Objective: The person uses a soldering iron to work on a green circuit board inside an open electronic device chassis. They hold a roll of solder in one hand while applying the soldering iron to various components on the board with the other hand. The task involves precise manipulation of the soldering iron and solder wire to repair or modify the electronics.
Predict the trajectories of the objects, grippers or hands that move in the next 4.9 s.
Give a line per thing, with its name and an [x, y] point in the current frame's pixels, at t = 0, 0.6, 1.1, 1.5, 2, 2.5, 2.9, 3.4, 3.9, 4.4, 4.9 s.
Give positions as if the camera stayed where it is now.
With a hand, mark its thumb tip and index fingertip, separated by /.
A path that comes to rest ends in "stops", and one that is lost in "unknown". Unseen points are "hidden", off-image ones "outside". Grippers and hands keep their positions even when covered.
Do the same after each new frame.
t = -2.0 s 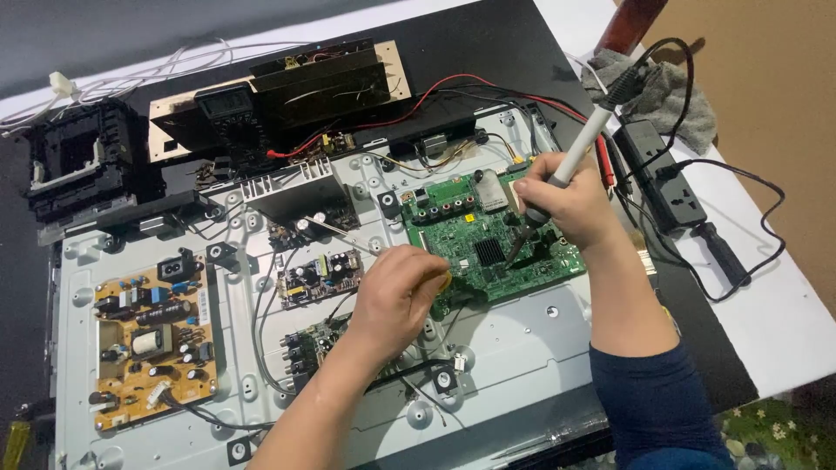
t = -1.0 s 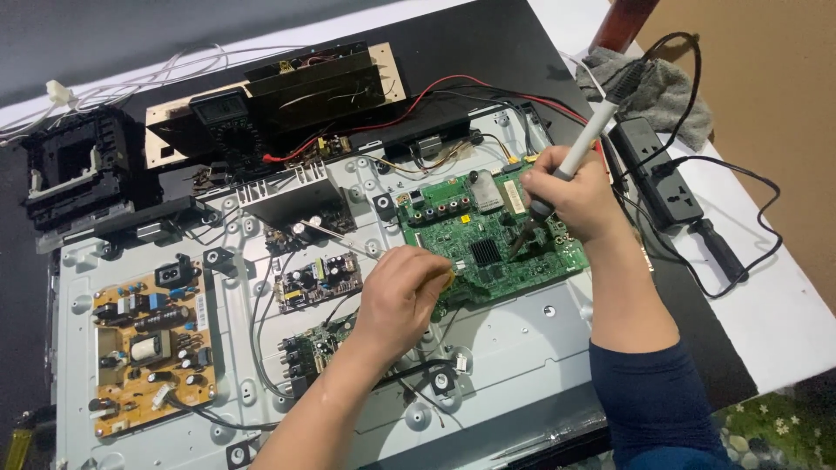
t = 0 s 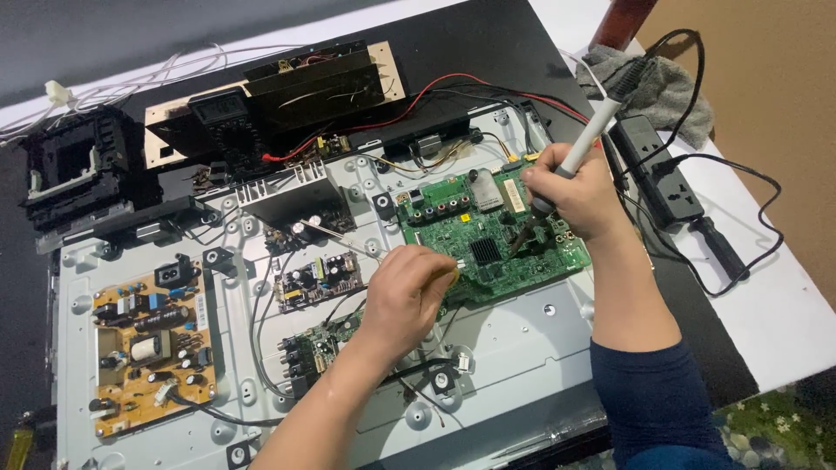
left hand: [452, 270]/[456, 266] [451, 269]/[454, 265] [454, 266]/[456, 262] [455, 268]/[458, 264] [452, 271]/[456, 268] [454, 273]/[458, 272] [455, 272]/[458, 268] [453, 277]/[457, 274] [455, 277]/[459, 275] [458, 282]/[462, 277] [452, 291]/[457, 283]

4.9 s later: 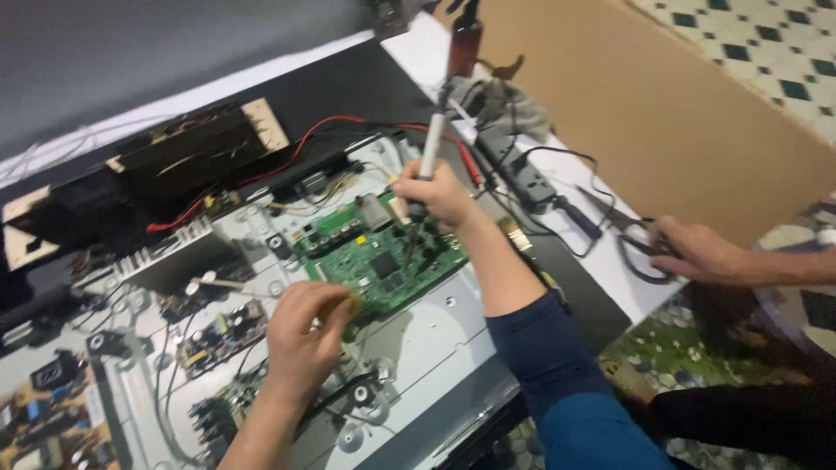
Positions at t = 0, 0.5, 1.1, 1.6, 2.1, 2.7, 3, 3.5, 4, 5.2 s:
white and gray soldering iron: [425, 176] [421, 169] [379, 217] [387, 209] [386, 208] [426, 171] [481, 137] [473, 146] [448, 162] [437, 165]
yellow solder spool: [347, 305] [299, 297] [291, 297] [293, 293] [291, 293] [268, 290] [319, 290] [328, 261] [334, 268] [335, 268]
left hand: [352, 307]/[355, 299] [292, 293]/[292, 282] [286, 296]/[282, 282] [291, 287]/[283, 279] [287, 286]/[283, 276] [262, 284]/[257, 274] [325, 283]/[322, 273] [333, 249]/[333, 239] [343, 258]/[342, 250] [345, 257]/[343, 249]
right hand: [392, 189]/[404, 198] [392, 172]/[393, 199] [356, 241]/[348, 230] [357, 238]/[356, 221] [352, 231]/[363, 230] [401, 167]/[409, 181] [490, 115]/[457, 144] [478, 124]/[450, 161] [440, 137]/[422, 178] [404, 154]/[409, 178]

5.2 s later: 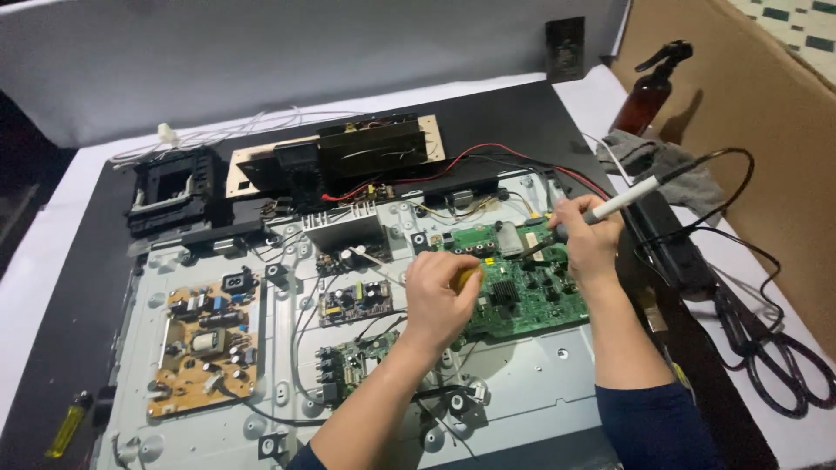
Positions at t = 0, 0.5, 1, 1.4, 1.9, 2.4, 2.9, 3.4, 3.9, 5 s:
white and gray soldering iron: [592, 215] [595, 216] [601, 215] [623, 213] [567, 241] [623, 220] [634, 215] [633, 217] stops
yellow solder spool: [468, 279] [469, 276] [468, 275] [452, 263] [462, 270] [451, 265] [485, 253] [508, 239] stops
left hand: [480, 273]/[481, 266] [479, 272]/[480, 264] [479, 270]/[480, 263] [443, 252]/[444, 243] [456, 259]/[456, 249] [447, 254]/[447, 244] [491, 249]/[494, 242] [516, 236]/[518, 228] stops
right hand: [561, 197]/[558, 220] [566, 199]/[564, 219] [568, 198]/[567, 218] [587, 193]/[576, 201] [525, 234]/[524, 232] [603, 198]/[578, 207] [616, 185]/[589, 215] [605, 195]/[592, 214] stops

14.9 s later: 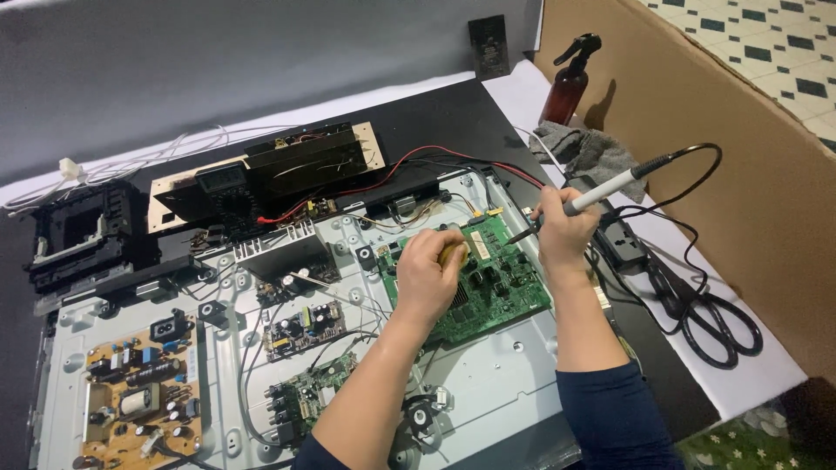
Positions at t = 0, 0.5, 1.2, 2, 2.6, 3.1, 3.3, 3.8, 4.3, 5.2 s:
white and gray soldering iron: [575, 206] [577, 207] [566, 208] [573, 205] [568, 205] [562, 206] [561, 207] [557, 207] [577, 203] [570, 203]
left hand: [461, 245]/[462, 240] [450, 244]/[451, 239] [455, 246]/[456, 242] [466, 251]/[468, 246] [461, 244]/[462, 242] [519, 281]/[523, 285] [516, 284]/[523, 288] [510, 284]/[520, 288] [512, 278]/[518, 281] [512, 276]/[512, 280]
right hand: [545, 195]/[538, 209] [547, 198]/[539, 216] [538, 199]/[532, 219] [543, 202]/[539, 220] [535, 203]/[534, 221] [531, 204]/[530, 225] [530, 202]/[531, 224] [526, 200]/[527, 223] [545, 202]/[542, 223] [537, 201]/[539, 225]

